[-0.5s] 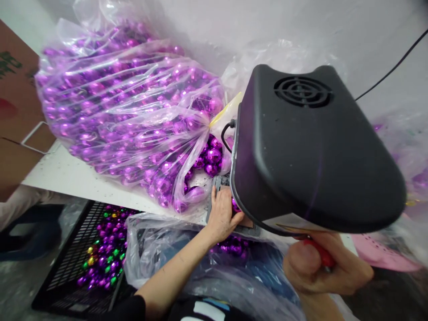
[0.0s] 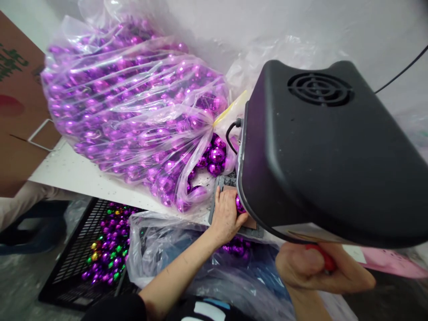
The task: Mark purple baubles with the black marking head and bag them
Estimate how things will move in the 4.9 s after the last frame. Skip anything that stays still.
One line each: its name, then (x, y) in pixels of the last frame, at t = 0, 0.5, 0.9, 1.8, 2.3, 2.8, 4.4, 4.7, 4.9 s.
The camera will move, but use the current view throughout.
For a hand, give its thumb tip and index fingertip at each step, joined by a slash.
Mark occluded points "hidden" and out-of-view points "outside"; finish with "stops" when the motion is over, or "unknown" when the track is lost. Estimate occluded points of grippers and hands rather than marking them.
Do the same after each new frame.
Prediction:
red-handled press lever: hidden hidden (392, 235) (391, 234) (391, 232) (389, 232) hidden (412, 227) (401, 232)
shiny purple bauble: (239, 204) (239, 204) (231, 257) hidden hidden hidden hidden hidden hidden
shiny purple bauble: hidden hidden hidden (207, 190) (222, 200) (238, 207) (240, 205) (239, 208) (239, 246)
left hand: (247, 212)/(247, 196) (246, 212)/(244, 195) (225, 227)/(227, 205) (213, 199)/(213, 183) (223, 199)/(223, 192) (246, 209)/(243, 196) (250, 209)/(244, 197) (248, 215)/(242, 198) (248, 254)/(246, 222)

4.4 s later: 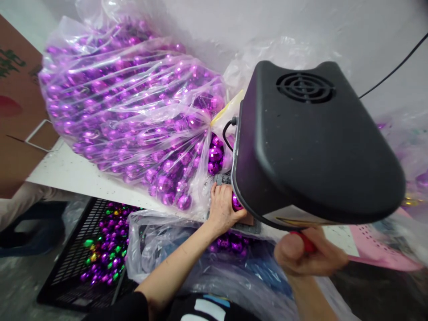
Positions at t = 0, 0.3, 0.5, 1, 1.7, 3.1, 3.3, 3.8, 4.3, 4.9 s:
red-handled press lever: hidden (389, 213) (380, 218) (372, 213) (370, 215) (373, 216) (374, 216) (378, 214) (331, 248) (311, 244)
shiny purple bauble: (237, 202) (236, 205) (236, 242) hidden hidden hidden hidden hidden hidden hidden
shiny purple bauble: hidden hidden hidden hidden (226, 199) (225, 197) (228, 201) (235, 202) stops
left hand: (248, 206)/(241, 194) (245, 211)/(240, 195) (245, 249)/(243, 218) unknown

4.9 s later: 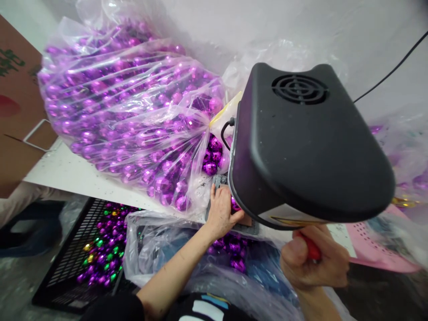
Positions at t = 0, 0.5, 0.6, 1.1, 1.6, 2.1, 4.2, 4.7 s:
red-handled press lever: (308, 245) (368, 206) (389, 192) (385, 164) (377, 155) (381, 155) (321, 249) (304, 244)
shiny purple bauble: (210, 169) (210, 169) (210, 169) (210, 169) (209, 175) (221, 200) (237, 201) (235, 203)
left hand: (245, 208)/(241, 197) (246, 207)/(240, 195) (245, 207)/(239, 194) (223, 203)/(228, 190) (215, 181)/(212, 166) (227, 205)/(225, 191) (243, 210)/(240, 195) (243, 209)/(241, 195)

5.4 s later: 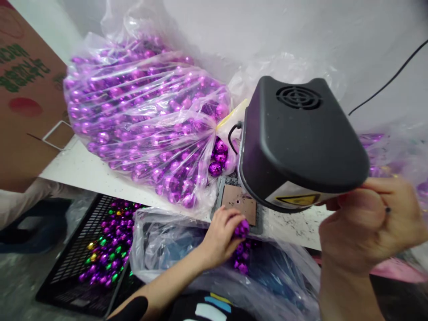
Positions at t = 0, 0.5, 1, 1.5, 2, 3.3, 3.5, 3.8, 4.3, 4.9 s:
red-handled press lever: (371, 200) (360, 195) (366, 194) (363, 195) (364, 197) (309, 238) (296, 233) (347, 225) (359, 202) (358, 204)
shiny purple bauble: (215, 169) (214, 165) (225, 195) (236, 199) (240, 203) (239, 208) (239, 209) (238, 208) hidden hidden
left hand: (242, 236)/(246, 216) (219, 170)/(221, 162) (224, 191)/(225, 189) (238, 205)/(236, 189) (247, 206)/(243, 198) (251, 207)/(245, 195) (250, 207)/(245, 196) (250, 206)/(244, 193) (221, 233)/(204, 205) (199, 188)/(179, 176)
right hand: (358, 185)/(328, 180) (346, 184)/(329, 184) (352, 184)/(327, 184) (349, 185)/(326, 184) (350, 187)/(327, 185) (285, 226)/(289, 221) (277, 220)/(279, 219) (313, 219)/(311, 210) (341, 195)/(330, 182) (340, 193)/(329, 189)

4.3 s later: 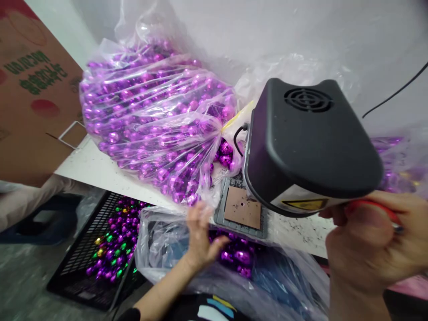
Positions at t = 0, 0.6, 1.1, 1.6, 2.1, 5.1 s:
red-handled press lever: (374, 210) (374, 212) (374, 207) (391, 192) (388, 191) (389, 196)
shiny purple bauble: hidden (221, 173) (226, 181) (235, 200) (241, 198) (246, 247)
left hand: (224, 235)/(208, 206) (203, 188)/(184, 176) (228, 185)/(225, 170) (237, 199)/(234, 193) (244, 206)/(239, 189) (255, 258)/(250, 219)
right hand: (354, 202)/(342, 188) (354, 199)/(341, 195) (351, 196)/(336, 194) (377, 177)/(343, 180) (378, 178)/(343, 180) (381, 185)/(344, 178)

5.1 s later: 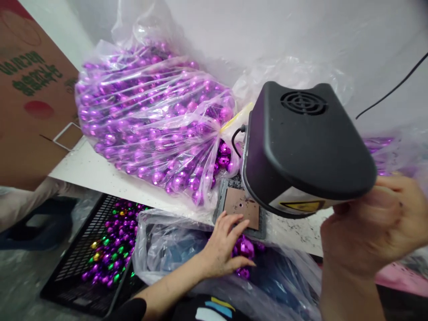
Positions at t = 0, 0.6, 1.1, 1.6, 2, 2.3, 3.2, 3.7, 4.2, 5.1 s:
red-handled press lever: (381, 196) (381, 193) (380, 158) (379, 159) (378, 158) (378, 158) (332, 245) (316, 244) (336, 243) (382, 185)
shiny purple bauble: hidden (218, 183) (232, 199) (233, 196) (233, 198) (239, 207) (243, 205) (243, 204) (242, 204) hidden
left hand: (253, 259)/(248, 220) (223, 190)/(221, 175) (236, 203)/(235, 192) (235, 199)/(233, 188) (235, 200)/(234, 192) (247, 210)/(243, 202) (250, 212)/(249, 199) (251, 212)/(249, 199) (250, 212)/(246, 194) (223, 173)/(221, 166)
right hand: (373, 186)/(338, 178) (372, 180)/(337, 181) (375, 140)/(335, 161) (385, 139)/(336, 162) (386, 140)/(341, 166) (385, 141)/(340, 165) (305, 232)/(307, 222) (296, 231)/(296, 223) (309, 224)/(305, 211) (372, 168)/(341, 179)

